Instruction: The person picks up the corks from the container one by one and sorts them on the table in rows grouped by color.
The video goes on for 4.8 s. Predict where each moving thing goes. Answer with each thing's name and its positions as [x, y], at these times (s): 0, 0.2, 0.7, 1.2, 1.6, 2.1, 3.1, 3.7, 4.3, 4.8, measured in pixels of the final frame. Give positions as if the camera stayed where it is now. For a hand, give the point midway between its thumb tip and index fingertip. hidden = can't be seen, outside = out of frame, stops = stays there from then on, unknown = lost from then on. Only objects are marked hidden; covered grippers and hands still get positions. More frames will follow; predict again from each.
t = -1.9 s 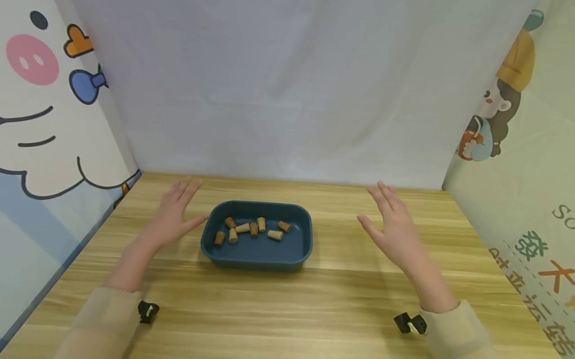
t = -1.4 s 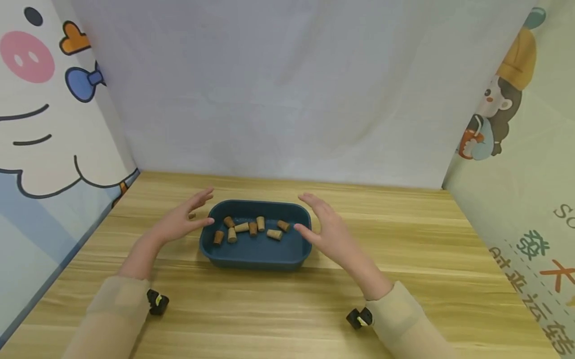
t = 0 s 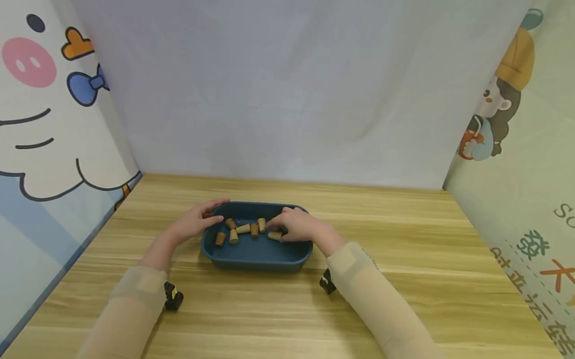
light tan cork: [262, 224] [262, 224] [272, 236] [283, 230] [305, 227] [331, 224] [334, 229] stops
right hand: [270, 231] [268, 233] [269, 234] [280, 228] [301, 225] [325, 221] [328, 224] [327, 214] [295, 217] [272, 227]

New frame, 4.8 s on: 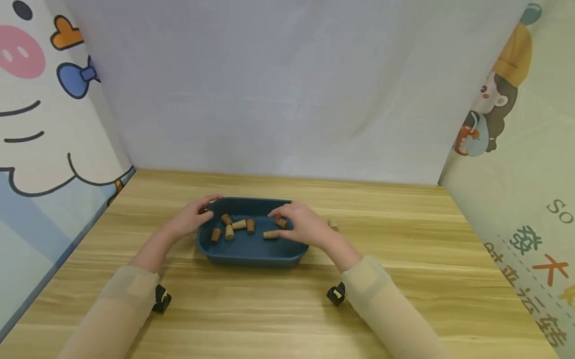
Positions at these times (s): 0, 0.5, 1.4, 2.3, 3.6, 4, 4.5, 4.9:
light tan cork: [270, 234] [269, 235] [272, 225] [327, 213] [348, 226] stops
right hand: [270, 223] [267, 232] [267, 224] [319, 211] [340, 221] [339, 221] [337, 213] [323, 208]

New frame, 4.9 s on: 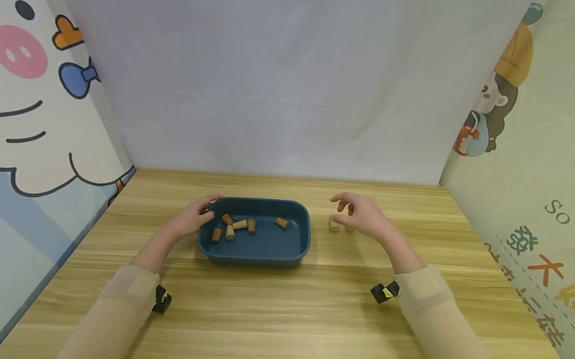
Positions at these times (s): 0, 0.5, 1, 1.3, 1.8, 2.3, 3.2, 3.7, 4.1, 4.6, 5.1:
light tan cork: [230, 232] [230, 232] [230, 232] [230, 232] [230, 232] [229, 232] [229, 244] [242, 237] [264, 224] [301, 212] [344, 211]
right hand: [324, 208] [281, 211] [241, 219] [236, 221] [234, 225] [231, 230] [230, 241] [238, 233] [259, 222] [294, 212] [335, 210]

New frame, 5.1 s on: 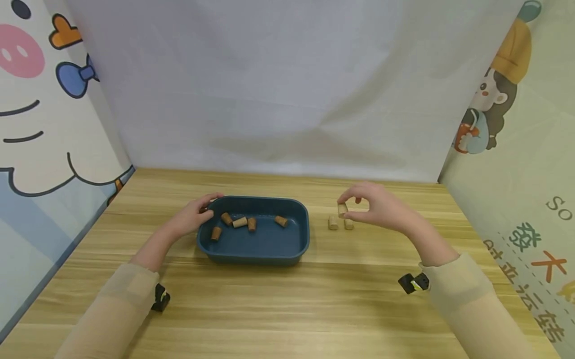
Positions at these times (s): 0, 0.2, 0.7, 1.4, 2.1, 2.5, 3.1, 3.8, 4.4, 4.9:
light tan cork: [342, 210] [355, 210] [365, 221] stops
light tan cork: [240, 222] [240, 222] [240, 222] [240, 222] [240, 222] [240, 222] [240, 222] [240, 222] [240, 222] [248, 230]
right hand: [334, 208] [346, 209] [355, 216] [356, 219] [350, 210] [332, 206] [275, 209] [243, 219] [239, 225] [245, 227]

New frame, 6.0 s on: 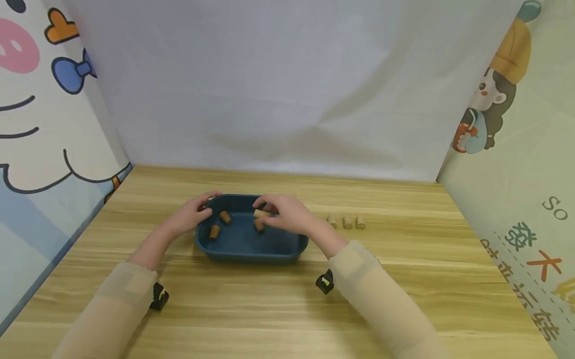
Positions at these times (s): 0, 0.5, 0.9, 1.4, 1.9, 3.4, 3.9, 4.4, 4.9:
light tan cork: [261, 214] [286, 204] [318, 198] [359, 205] [376, 217] [374, 223] stops
right hand: [255, 212] [277, 203] [308, 198] [346, 203] [363, 213] [362, 220] [363, 218] [351, 203] [320, 202]

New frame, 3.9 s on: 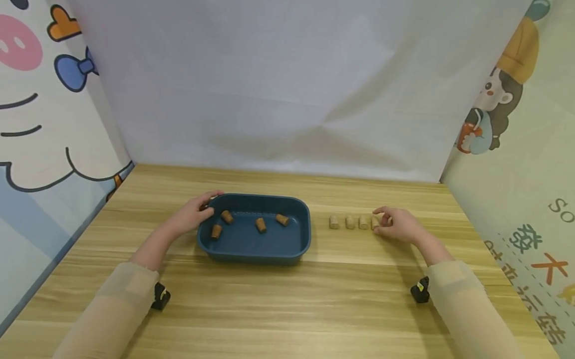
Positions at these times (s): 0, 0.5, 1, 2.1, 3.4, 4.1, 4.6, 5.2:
dark brown cork: [261, 225] [261, 225] [261, 225] [261, 225] [269, 220] [295, 211] [318, 204] [337, 225]
right hand: [365, 219] [354, 203] [323, 202] [259, 219] [262, 219] [285, 215] [311, 204] [326, 223]

